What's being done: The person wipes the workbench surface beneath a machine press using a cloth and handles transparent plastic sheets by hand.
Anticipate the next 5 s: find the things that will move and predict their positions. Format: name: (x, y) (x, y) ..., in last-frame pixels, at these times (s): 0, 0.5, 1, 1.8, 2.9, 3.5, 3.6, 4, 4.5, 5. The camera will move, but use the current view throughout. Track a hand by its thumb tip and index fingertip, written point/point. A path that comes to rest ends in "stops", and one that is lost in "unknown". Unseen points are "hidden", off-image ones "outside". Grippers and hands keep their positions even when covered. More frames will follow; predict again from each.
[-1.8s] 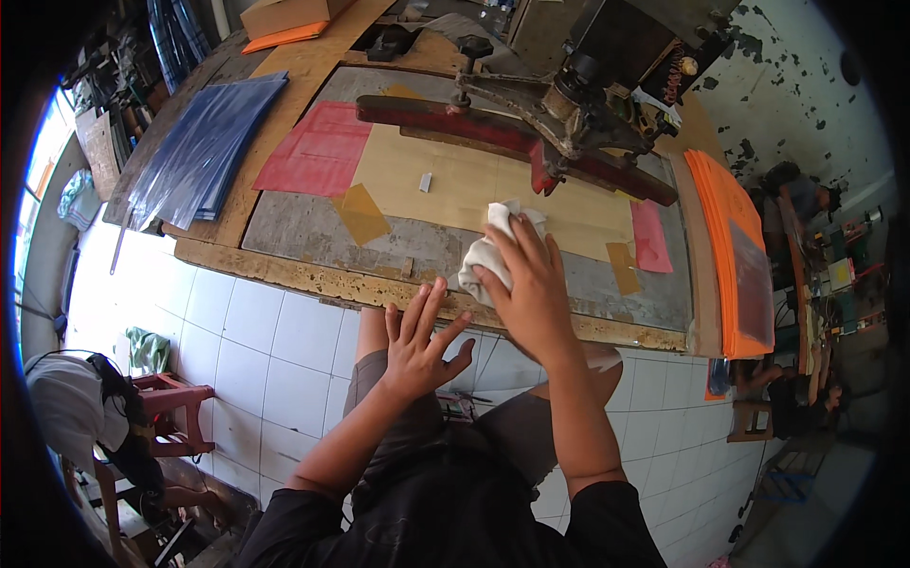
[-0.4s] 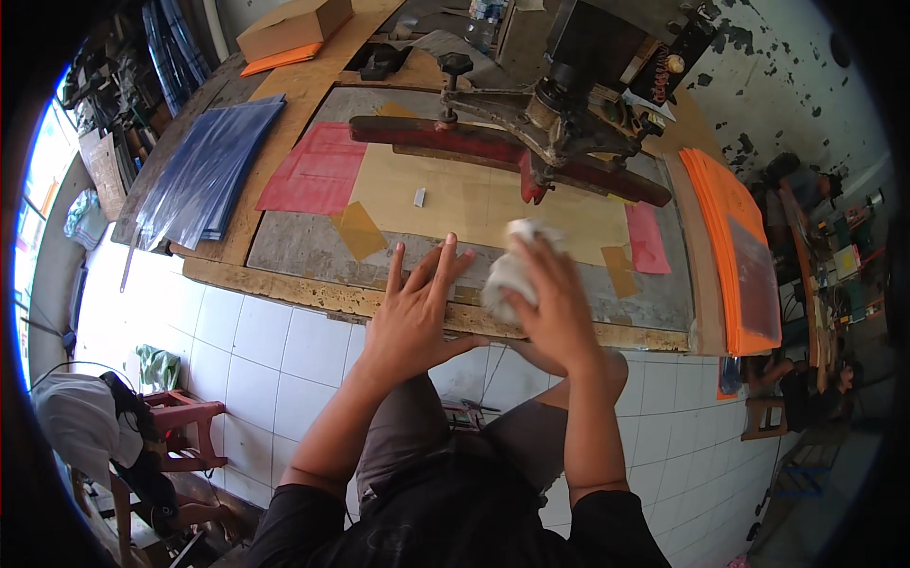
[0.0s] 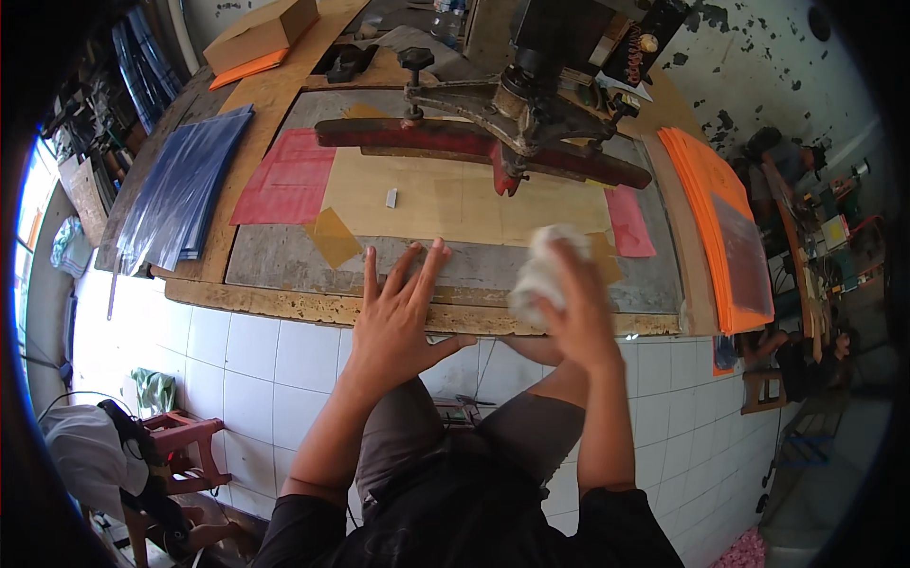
white wiping cloth: (546, 273) (486, 325) (471, 309) (568, 303) (504, 314) (596, 323) (556, 320) (523, 316) (696, 305) (683, 293)
transparent plastic sheet: (512, 287) (520, 293) (518, 294) (519, 296) (515, 297) (515, 299) (515, 299) (514, 301) (522, 303) (523, 311)
left hand: (471, 340)/(442, 243) (462, 339)/(454, 267) (452, 335)/(455, 265) (464, 342)/(454, 258) (457, 335)/(468, 268) (458, 343)/(472, 264) (459, 344)/(472, 264) (450, 339)/(465, 265) (462, 340)/(467, 280) (472, 370)/(497, 325)
right hand: (540, 299)/(558, 244) (492, 370)/(479, 312) (467, 352)/(466, 295) (556, 321)/(571, 281) (505, 345)/(516, 296) (579, 356)/(590, 308) (542, 357)/(547, 307) (519, 353)/(519, 302) (687, 316)/(707, 286) (673, 303)/(693, 285)

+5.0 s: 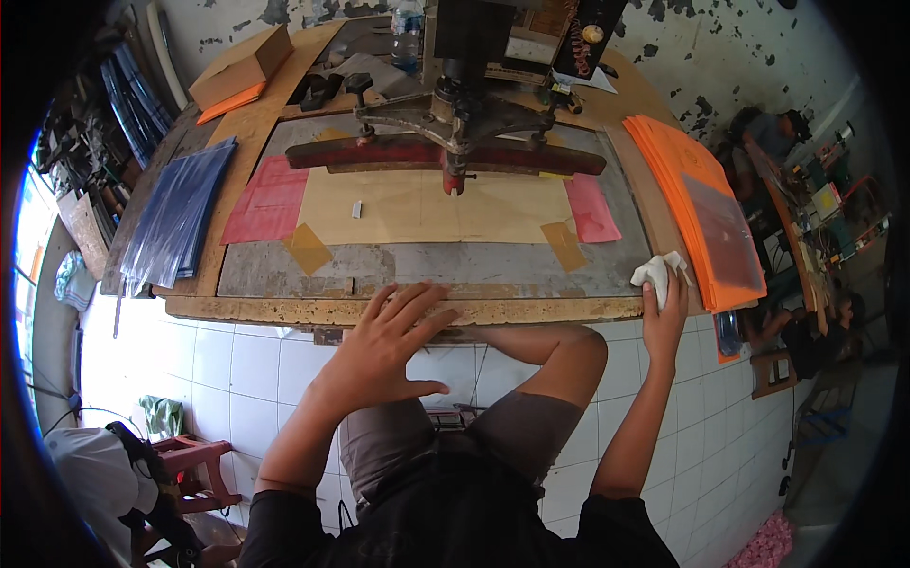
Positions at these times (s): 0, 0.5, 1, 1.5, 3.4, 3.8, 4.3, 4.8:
white wiping cloth: (658, 273) (658, 272) (656, 274) (489, 268) (406, 247) (517, 210) (493, 250) (423, 295)
transparent plastic sheet: (481, 301) (491, 339) (481, 322) (487, 267) (455, 260) (468, 265) stops
left hand: (438, 363)/(454, 316) (428, 354)/(440, 342) (369, 259)/(378, 235) (436, 306)/(404, 268) (442, 336)/(435, 303) (442, 335)/(438, 297) (434, 337)/(433, 298) (441, 345)/(376, 277)
right hand: (649, 283)/(668, 262) (647, 282)/(666, 263) (654, 285)/(668, 266) (508, 300)/(506, 254) (426, 264)/(402, 242) (512, 237)/(503, 212) (508, 285)/(490, 253) (451, 324)/(430, 283)

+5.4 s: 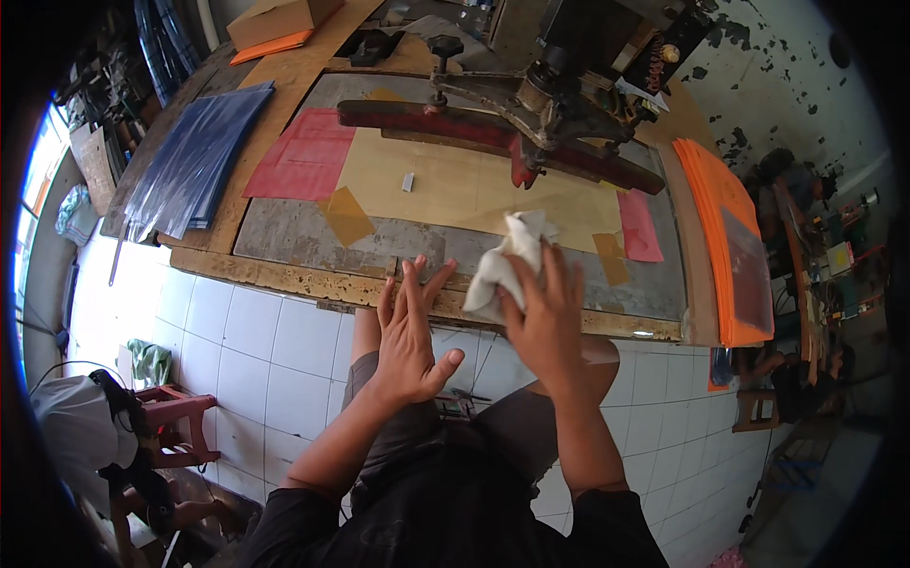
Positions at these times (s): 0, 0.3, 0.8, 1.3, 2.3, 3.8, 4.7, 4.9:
white wiping cloth: (508, 264) (569, 261) (559, 235) (607, 280) (511, 277) (554, 292) (505, 295) (610, 273)
transparent plastic sheet: (512, 267) (511, 267) (519, 268) (520, 273) (525, 282) stops
left hand: (471, 354)/(405, 259) (473, 350)/(416, 260) (477, 344)/(433, 262) (478, 345)/(457, 279) (490, 317)/(481, 259) (500, 318)/(482, 255) (489, 316)/(494, 268) (491, 318)/(494, 266)
right hand: (495, 310)/(497, 262) (571, 292)/(576, 254) (545, 271)/(545, 232) (587, 314)/(600, 277) (524, 312)/(520, 268) (552, 316)/(560, 275) (507, 339)/(507, 293) (589, 301)/(607, 264)

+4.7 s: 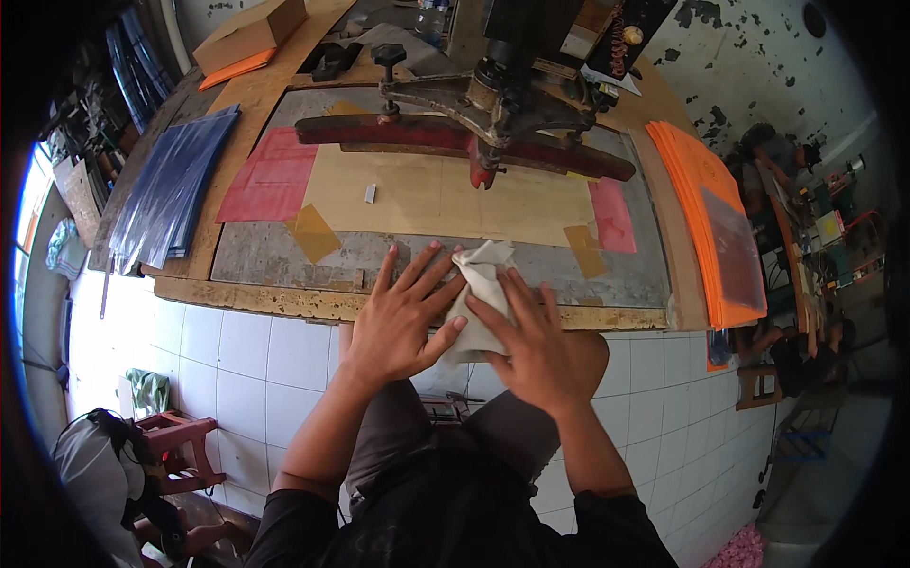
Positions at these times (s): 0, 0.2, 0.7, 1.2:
white wiping cloth: (481, 297) (590, 264) (612, 254) (602, 243)
right hand: (487, 341)/(481, 294) (571, 295)/(586, 256) (593, 276)/(609, 247) (576, 273)/(594, 238)

